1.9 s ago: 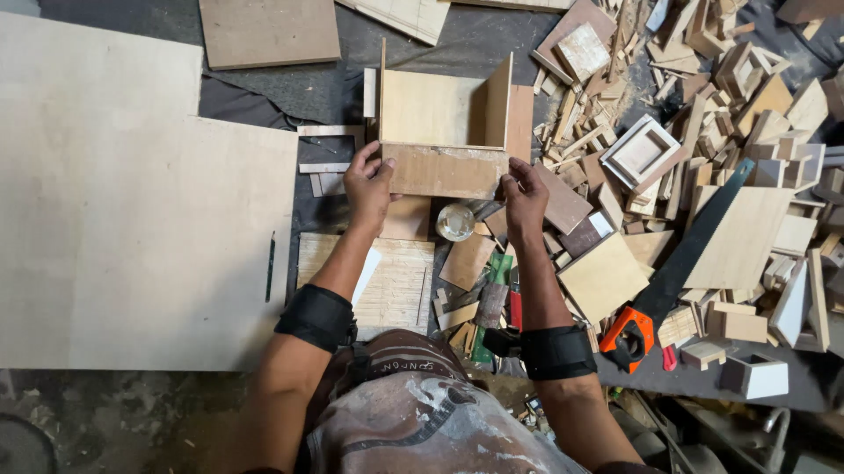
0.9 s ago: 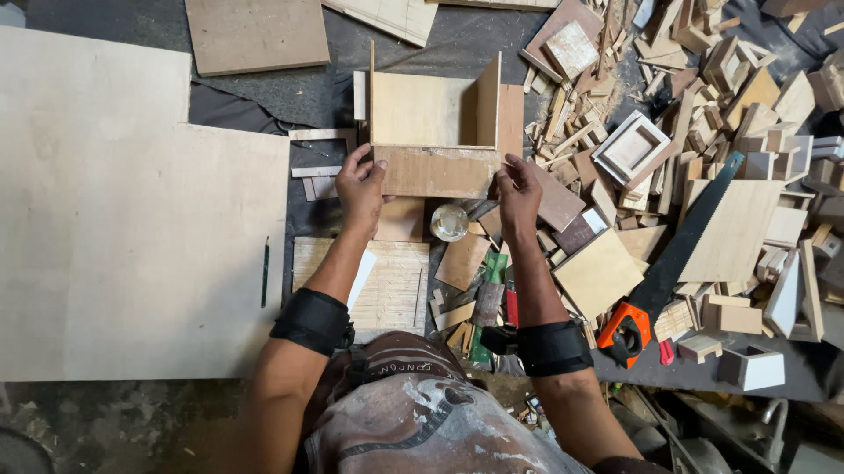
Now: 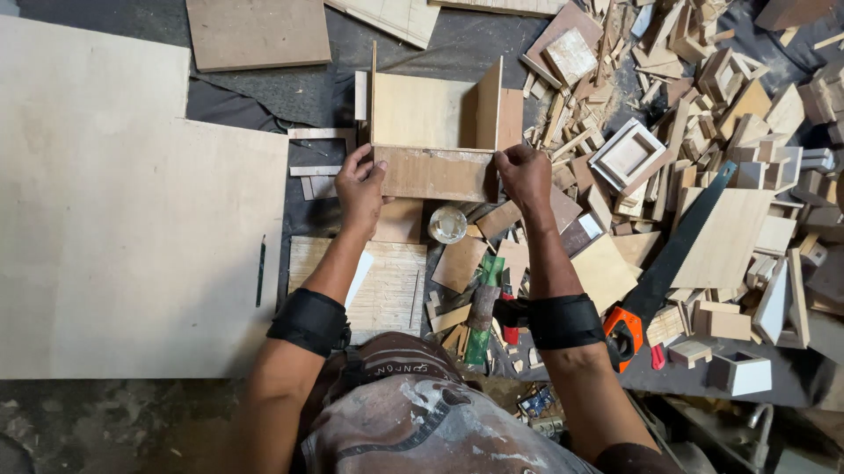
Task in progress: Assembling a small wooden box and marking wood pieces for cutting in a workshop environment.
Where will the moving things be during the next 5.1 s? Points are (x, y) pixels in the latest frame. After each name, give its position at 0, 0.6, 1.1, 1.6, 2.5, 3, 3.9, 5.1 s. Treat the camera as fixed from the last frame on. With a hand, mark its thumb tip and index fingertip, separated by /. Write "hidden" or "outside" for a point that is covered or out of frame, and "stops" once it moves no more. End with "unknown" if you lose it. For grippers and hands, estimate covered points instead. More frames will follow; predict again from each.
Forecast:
brown rectangular plywood panel: (437, 174) (426, 181) (282, 250) (207, 244) (203, 244) (206, 243) (197, 245) (199, 243)
dark green pencil: (261, 271) (261, 271) (261, 271) (261, 271) (269, 240) (264, 251) (256, 251) (249, 247)
left hand: (384, 164)/(372, 146) (366, 174)/(358, 147) (273, 229)/(266, 229) (271, 224)/(256, 228) (271, 222)/(251, 224) (269, 224)/(249, 226) (264, 223)/(246, 231) (262, 222)/(245, 227)
right hand: (498, 153)/(503, 156) (502, 154)/(503, 159) (339, 206)/(347, 206) (284, 221)/(293, 221) (293, 226)/(307, 223) (288, 242)/(297, 229) (268, 238)/(272, 229) (266, 234)/(270, 223)

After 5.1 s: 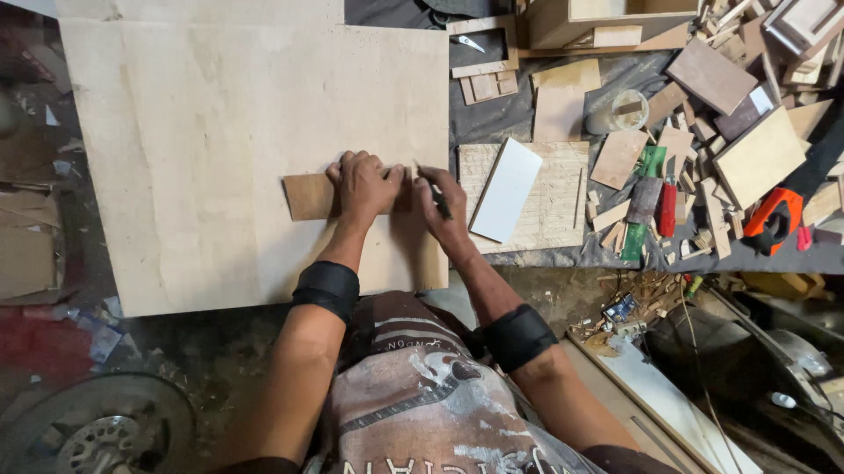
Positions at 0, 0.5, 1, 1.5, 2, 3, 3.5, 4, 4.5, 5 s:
dark green pencil: (433, 192) (524, 215) (441, 214) (415, 225) (417, 230) (436, 186) (453, 185) (447, 209) (447, 198) (435, 184)
small white rectangular board: (506, 190) (508, 193) (433, 183) (388, 183) stops
left hand: (399, 170)/(381, 176) (391, 173)/(382, 144) (386, 211)/(378, 164) (397, 221)/(367, 156) (400, 226)/(366, 160) (400, 225)/(363, 159) (405, 229)/(358, 158) (400, 241)/(362, 159) stops
right hand: (422, 181)/(423, 169) (513, 206)/(529, 190) (426, 228)/(457, 183) (396, 240)/(410, 198) (404, 236)/(408, 203) (428, 186)/(426, 175) (445, 185)/(441, 177) (437, 210)/(437, 204) (436, 200)/(434, 192) (423, 183)/(422, 172)

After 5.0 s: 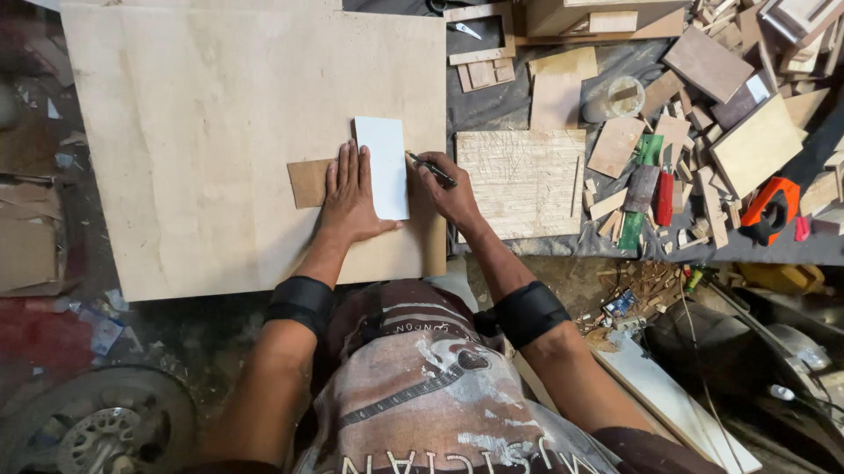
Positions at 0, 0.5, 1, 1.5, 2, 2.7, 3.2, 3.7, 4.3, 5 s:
brown rectangular plywood panel: (351, 180) (351, 180) (351, 180) (351, 180) (351, 180) (351, 180) (351, 180) (351, 180) (341, 192) (372, 188)
dark green pencil: (433, 170) (433, 174) (430, 169) (436, 204) (431, 218) (500, 195) (537, 193) (531, 185) (524, 205) (524, 205)
small white rectangular board: (381, 169) (382, 167) (381, 169) (381, 167) (384, 167) (388, 148) (444, 188) (496, 189) (483, 211) (483, 211)
left hand: (397, 227)/(359, 146) (399, 227)/(361, 146) (399, 226)/(361, 146) (400, 224)/(360, 144) (399, 226)/(362, 146) (405, 192)/(365, 145) (434, 230)/(416, 177) (492, 232)/(477, 182) (306, 207)/(321, 157) (363, 167)/(368, 129)
right hand: (420, 169)/(419, 158) (421, 172)/(418, 165) (418, 167)/(417, 160) (426, 206)/(423, 198) (423, 215)/(421, 208) (488, 196)/(486, 176) (531, 210)/(535, 179) (533, 208)/(525, 182) (535, 225)/(537, 195) (390, 247)/(399, 219)

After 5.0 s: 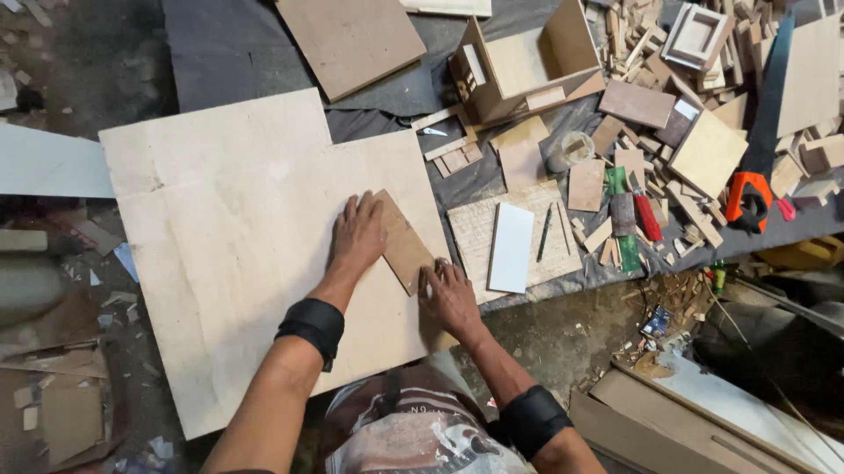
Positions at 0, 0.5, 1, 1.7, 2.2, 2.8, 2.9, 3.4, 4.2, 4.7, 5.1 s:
brown rectangular plywood panel: (397, 245) (395, 213) (391, 168) stops
left hand: (382, 233)/(379, 201) (380, 198)/(376, 169) (385, 166)/(377, 130) (383, 161)/(376, 129) (381, 161)/(376, 128) (379, 158)/(373, 124) (379, 159)/(374, 124) (380, 159)/(374, 125) (381, 162)/(372, 132) (382, 162)/(367, 119) (377, 169)/(383, 124)
right hand: (424, 293)/(426, 267) (425, 265)/(419, 248) (406, 221)/(408, 210) (408, 220)/(409, 206) (408, 219)/(409, 207) (416, 223)/(423, 210) stops

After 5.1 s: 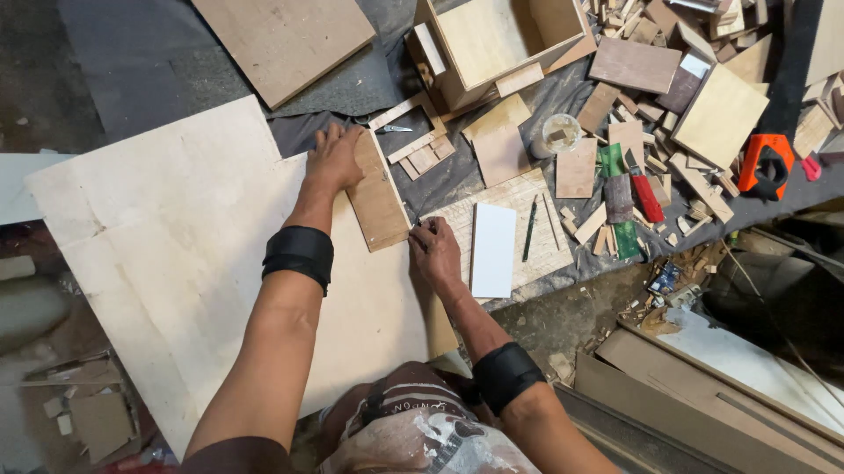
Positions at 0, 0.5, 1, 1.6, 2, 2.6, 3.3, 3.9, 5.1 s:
brown rectangular plywood panel: (372, 191) (370, 190) (372, 172) (373, 171) stops
dark green pencil: (530, 228) (530, 228) (533, 206) (525, 200) (456, 222) (455, 226) (449, 228) (443, 232) (438, 239)
left hand: (359, 182)/(360, 129) (354, 173)/(363, 128) (368, 170)/(365, 133) (379, 212)/(369, 148) (378, 214)/(370, 146) (384, 214)/(371, 145) (379, 207)/(373, 144) (383, 211)/(373, 143) (385, 212)/(374, 145)
right hand: (411, 239)/(413, 231) (412, 240)/(414, 231) (528, 227)/(540, 219) (494, 209)/(501, 213) (434, 217)/(431, 210) (457, 215)/(444, 219) (445, 219)/(442, 218) (438, 225)/(435, 223) (428, 228)/(427, 223)

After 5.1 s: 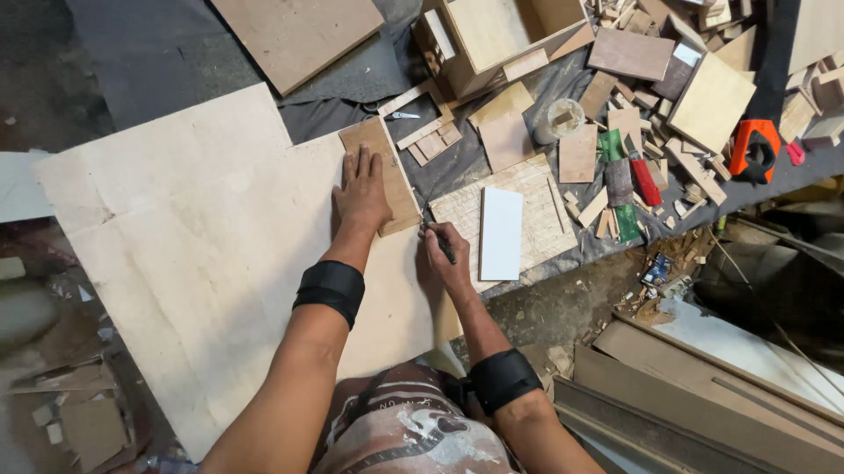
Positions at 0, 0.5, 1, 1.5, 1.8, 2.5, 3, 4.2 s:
brown rectangular plywood panel: (380, 176) (378, 178) (378, 177) (380, 179) (385, 182) (352, 192) stops
dark green pencil: (440, 242) (438, 243) (439, 241) (443, 246) (429, 250) (395, 265) (395, 266) (452, 301)
left hand: (387, 218)/(376, 152) (385, 219)/(376, 153) (386, 218)/(375, 153) (387, 217)/(375, 155) (387, 201)/(379, 147) (348, 207)/(335, 153) (343, 205)/(335, 156) (342, 199)/(336, 153)
right hand: (429, 232)/(428, 228) (428, 232)/(428, 230) (427, 231)/(426, 228) (429, 236)/(432, 227) (418, 242)/(423, 227) (384, 262)/(388, 242) (380, 264)/(381, 248) (438, 298)/(436, 281)

